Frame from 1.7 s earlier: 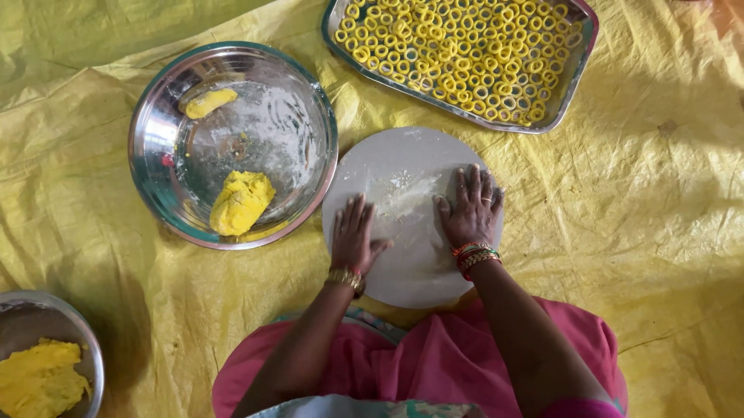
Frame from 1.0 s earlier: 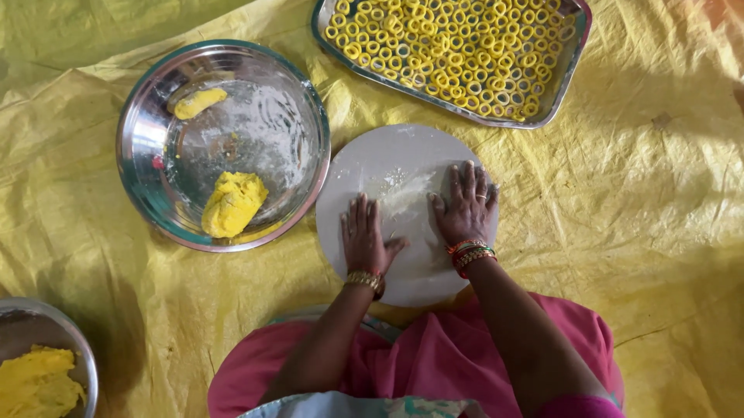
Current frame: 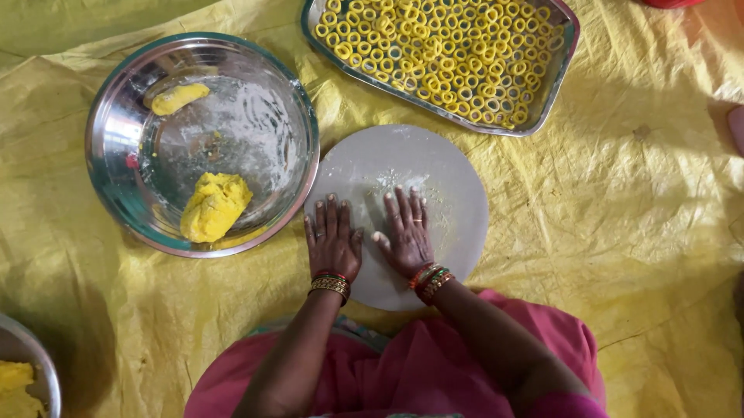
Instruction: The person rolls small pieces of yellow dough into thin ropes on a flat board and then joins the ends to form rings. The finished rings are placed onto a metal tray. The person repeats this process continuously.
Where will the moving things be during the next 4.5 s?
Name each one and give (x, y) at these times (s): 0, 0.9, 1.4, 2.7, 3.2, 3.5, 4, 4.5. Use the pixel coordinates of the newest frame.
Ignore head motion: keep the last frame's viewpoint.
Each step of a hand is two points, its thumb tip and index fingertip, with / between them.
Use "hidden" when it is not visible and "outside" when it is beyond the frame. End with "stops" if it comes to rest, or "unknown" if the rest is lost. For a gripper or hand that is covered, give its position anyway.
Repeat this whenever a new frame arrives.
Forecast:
left hand: (358, 230)/(345, 201) (361, 228)/(345, 200) (360, 227)/(346, 199) (367, 224)/(349, 195) (367, 222)/(350, 193) stops
right hand: (373, 234)/(387, 195) (421, 186)/(435, 143) (385, 228)/(392, 188) (394, 201)/(405, 155) (414, 168)/(427, 127) (376, 228)/(379, 184) (399, 208)/(412, 168) (403, 199)/(417, 154)

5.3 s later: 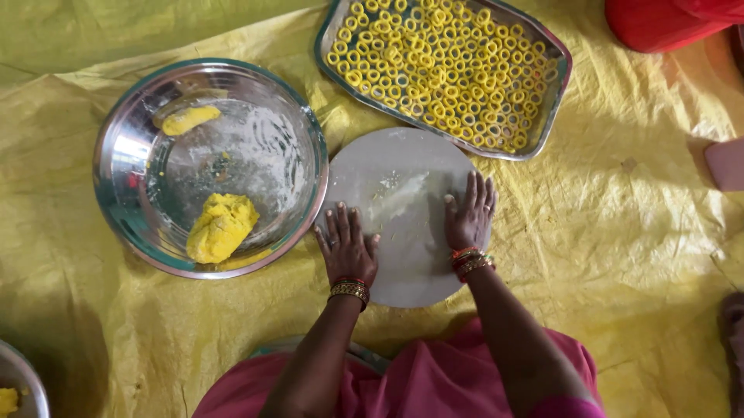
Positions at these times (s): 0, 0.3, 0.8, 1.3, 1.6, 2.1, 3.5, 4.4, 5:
small elongated piece of yellow dough: (189, 120) (189, 120) (189, 120) (189, 120) (189, 120) (189, 120) (180, 111) (409, 182) (386, 233)
left hand: (375, 234)/(353, 206) (421, 227)/(399, 188) (423, 223)/(407, 182) (428, 234)/(408, 192) (398, 226)/(361, 188) (376, 235)/(375, 231) (202, 229)/(203, 221) (346, 265)/(333, 228) (330, 251)/(333, 216)
right hand: (447, 198)/(469, 173) (445, 196)/(456, 175) (447, 197)/(457, 175) (447, 195)/(457, 173) (446, 195)/(456, 173) (446, 194)/(456, 171) (187, 129)/(168, 104) (406, 142)/(437, 116) (354, 246)/(358, 208)

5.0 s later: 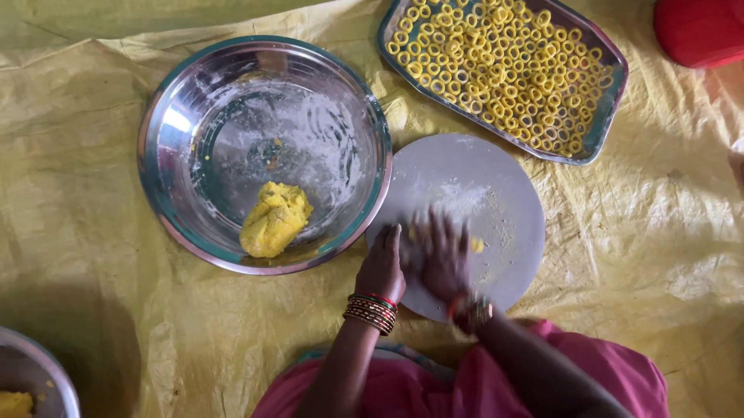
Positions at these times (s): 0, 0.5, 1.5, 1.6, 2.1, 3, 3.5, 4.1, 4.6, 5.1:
small elongated piece of yellow dough: (450, 240) (448, 246) (508, 234) (500, 247) (506, 216) (449, 244) (459, 212) (510, 239) (494, 187) (491, 189)
left hand: (391, 261)/(395, 225) (394, 261)/(390, 225) (412, 263)/(397, 234) (416, 272)/(397, 229) (410, 281)/(399, 230) (409, 276)/(399, 230) (412, 280)/(400, 229) stops
right hand: (412, 255)/(419, 216) (409, 252)/(414, 217) (509, 221)/(514, 201) (486, 248)/(497, 220) (492, 220)/(502, 194) (425, 223)/(437, 183) (448, 171)/(481, 145) (510, 232)/(509, 215) (468, 138)/(493, 110) (457, 160)/(472, 120)

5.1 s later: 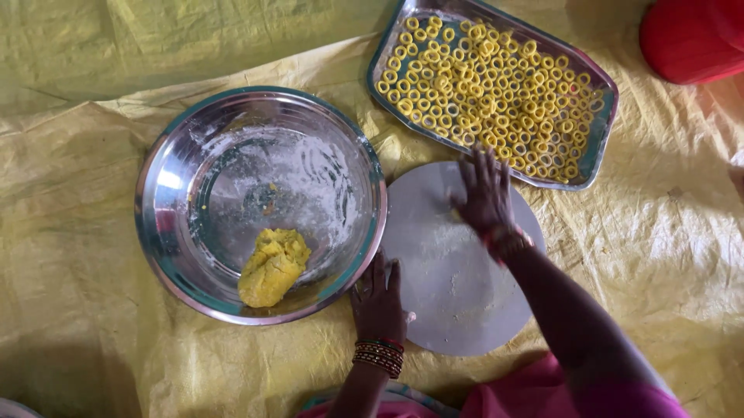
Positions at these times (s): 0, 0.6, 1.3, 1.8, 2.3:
small elongated piece of yellow dough: (482, 224) (481, 244) (443, 291) (500, 288) (463, 326)
right hand: (448, 194)/(460, 154) (425, 200)/(446, 164) (435, 295)/(436, 266) (485, 302)/(485, 285) (449, 346)/(446, 313)

